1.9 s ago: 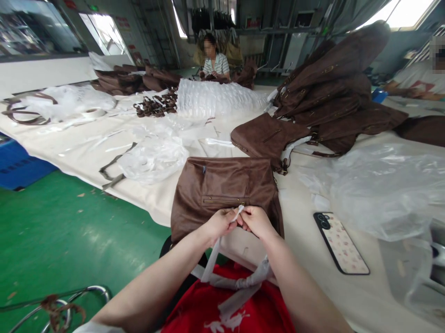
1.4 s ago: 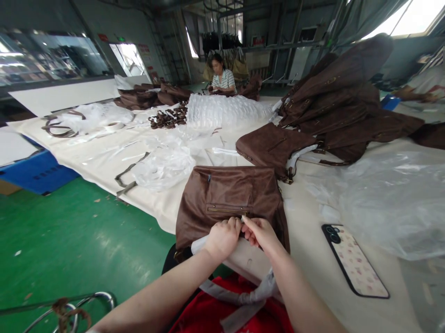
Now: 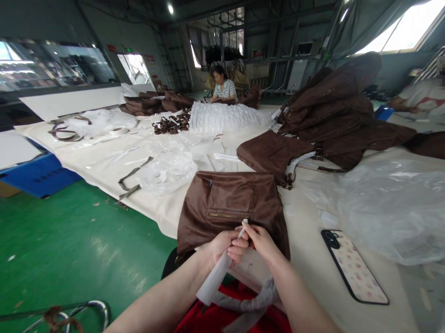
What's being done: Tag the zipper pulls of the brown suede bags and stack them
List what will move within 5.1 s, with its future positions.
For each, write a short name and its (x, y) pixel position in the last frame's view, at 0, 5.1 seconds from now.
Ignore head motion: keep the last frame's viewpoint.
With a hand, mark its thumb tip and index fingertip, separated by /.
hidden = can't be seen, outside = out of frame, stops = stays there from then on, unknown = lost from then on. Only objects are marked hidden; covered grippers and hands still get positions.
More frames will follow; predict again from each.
brown suede bag: (232, 209) (226, 251)
left hand: (245, 235)/(244, 239) (183, 199)/(189, 209)

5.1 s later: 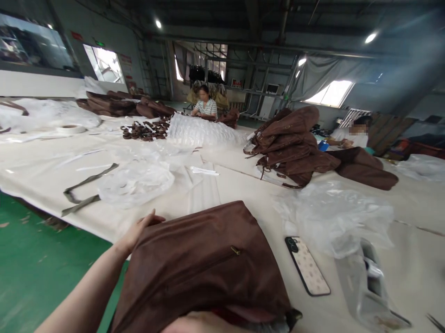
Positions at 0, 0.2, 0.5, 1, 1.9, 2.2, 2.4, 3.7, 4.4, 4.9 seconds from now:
brown suede bag: (202, 266) (202, 262) (202, 256) (203, 230) stops
small white paper wrap: hidden hidden hidden (256, 220) (204, 250) (205, 252) (205, 252) (215, 259) (208, 252) (209, 255)

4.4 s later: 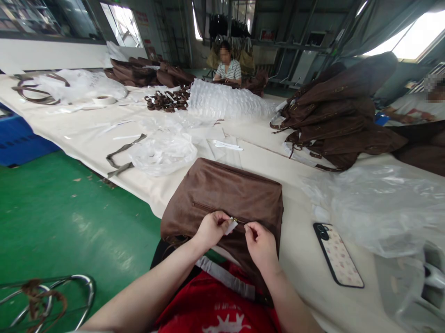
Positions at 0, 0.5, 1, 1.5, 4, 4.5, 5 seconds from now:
piece of clear tape: hidden hidden hidden hidden outside outside (345, 257)
right hand: (248, 226)/(244, 229) (237, 226)/(233, 230) (237, 223)/(234, 228) (240, 221)/(234, 226) outside outside (329, 254)/(325, 250)

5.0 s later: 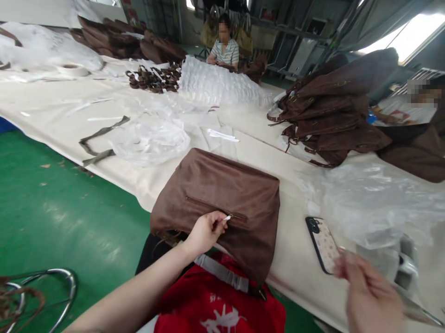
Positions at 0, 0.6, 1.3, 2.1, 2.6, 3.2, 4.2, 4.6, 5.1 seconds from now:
small white paper wrap: (227, 219) (226, 221) (228, 222) (231, 223) (231, 222) (239, 229) (235, 226) (242, 221) (245, 219)
piece of clear tape: (339, 253) (229, 222) hidden hidden hidden hidden hidden hidden hidden
left hand: (224, 223)/(227, 226) (223, 226)/(225, 217) (225, 228)/(231, 230) (231, 226)/(231, 234) (225, 235)/(233, 227) (231, 221)/(236, 224) (240, 218)/(238, 214) (238, 217)/(237, 216) (242, 219)/(240, 215)
right hand: (324, 250)/(318, 245) (230, 222)/(228, 227) (227, 224)/(227, 233) (235, 223)/(237, 233) (237, 220)/(234, 233) (242, 215)/(229, 228) (238, 231)/(242, 229) (246, 225)/(245, 227) (247, 222)/(249, 226)

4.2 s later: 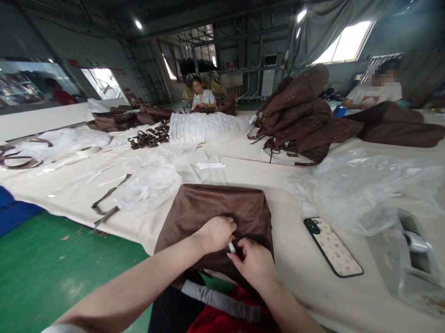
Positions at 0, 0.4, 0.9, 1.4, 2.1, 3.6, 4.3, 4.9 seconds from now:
small white paper wrap: (232, 247) (239, 240) (240, 237) hidden hidden hidden hidden hidden
left hand: (234, 238)/(232, 234) (233, 237)/(233, 237) (236, 238)/(234, 235) (236, 233)/(240, 227) (238, 232)/(240, 224) (205, 220)/(201, 203) (204, 222)/(202, 204) (178, 234)/(171, 236)
right hand: (235, 252)/(239, 249) (243, 243)/(243, 246) (244, 241)/(246, 243) (246, 247)/(246, 252) (248, 246)/(247, 251) (236, 239)/(233, 242) (245, 240)/(244, 246) (266, 258)/(258, 243)

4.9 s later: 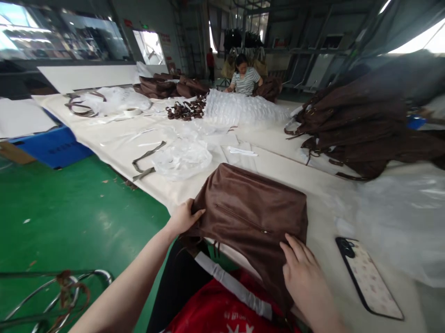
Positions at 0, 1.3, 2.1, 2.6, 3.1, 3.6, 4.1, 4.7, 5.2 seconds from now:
brown suede bag: (249, 215) (276, 203) stops
left hand: (203, 209)/(196, 209) (253, 218)/(249, 189) (253, 220)/(248, 189) (256, 224)/(248, 189) (252, 213)/(247, 186) (251, 211)/(247, 186) (250, 212)/(247, 188) (252, 213)/(249, 190) (274, 235)/(267, 245)
right hand: (286, 261)/(280, 243) (251, 242)/(254, 236) (248, 241)/(247, 237) (232, 250)/(230, 255) (290, 255)/(284, 261) (443, 268)/(420, 261) (438, 265)/(419, 260) outside/(433, 294) (267, 292)/(259, 294)

